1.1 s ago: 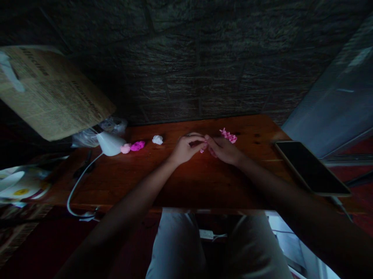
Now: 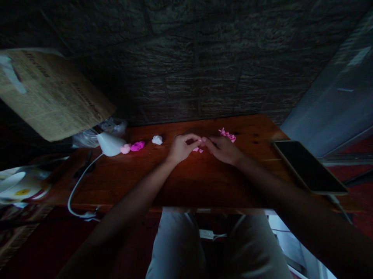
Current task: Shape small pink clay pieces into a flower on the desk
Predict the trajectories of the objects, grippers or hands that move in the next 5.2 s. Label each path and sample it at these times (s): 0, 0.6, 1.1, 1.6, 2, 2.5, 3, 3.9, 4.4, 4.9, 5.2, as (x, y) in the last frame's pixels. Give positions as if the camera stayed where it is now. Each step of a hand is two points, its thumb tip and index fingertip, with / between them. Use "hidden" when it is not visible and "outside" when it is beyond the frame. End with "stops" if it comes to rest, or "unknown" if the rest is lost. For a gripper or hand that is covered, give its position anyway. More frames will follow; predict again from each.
left hand: (201, 141)/(202, 142) (199, 136)/(203, 135) (201, 140)/(197, 143) (202, 140)/(202, 141) (201, 139)/(202, 140) (200, 138)/(205, 137) (203, 140)/(207, 138) (204, 143)/(204, 142) (202, 137)/(208, 135) stops
right hand: (202, 139)/(202, 149) (202, 139)/(201, 149) (202, 138)/(200, 149) (202, 139)/(207, 150) (202, 139)/(207, 150) (202, 139)/(207, 149) (200, 145)/(200, 150) (200, 148)/(199, 150) (202, 139)/(199, 141) (202, 140)/(202, 141) (203, 139)/(203, 142)

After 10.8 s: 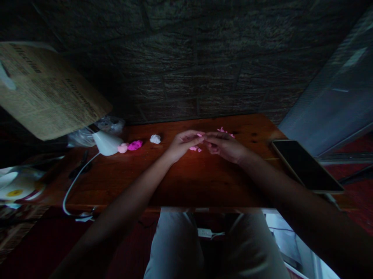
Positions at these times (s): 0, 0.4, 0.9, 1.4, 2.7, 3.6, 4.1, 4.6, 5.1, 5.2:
left hand: (203, 140)/(204, 135) (203, 138)/(202, 137) (202, 140)/(198, 140) (204, 143)/(199, 143) (204, 139)/(204, 136) stops

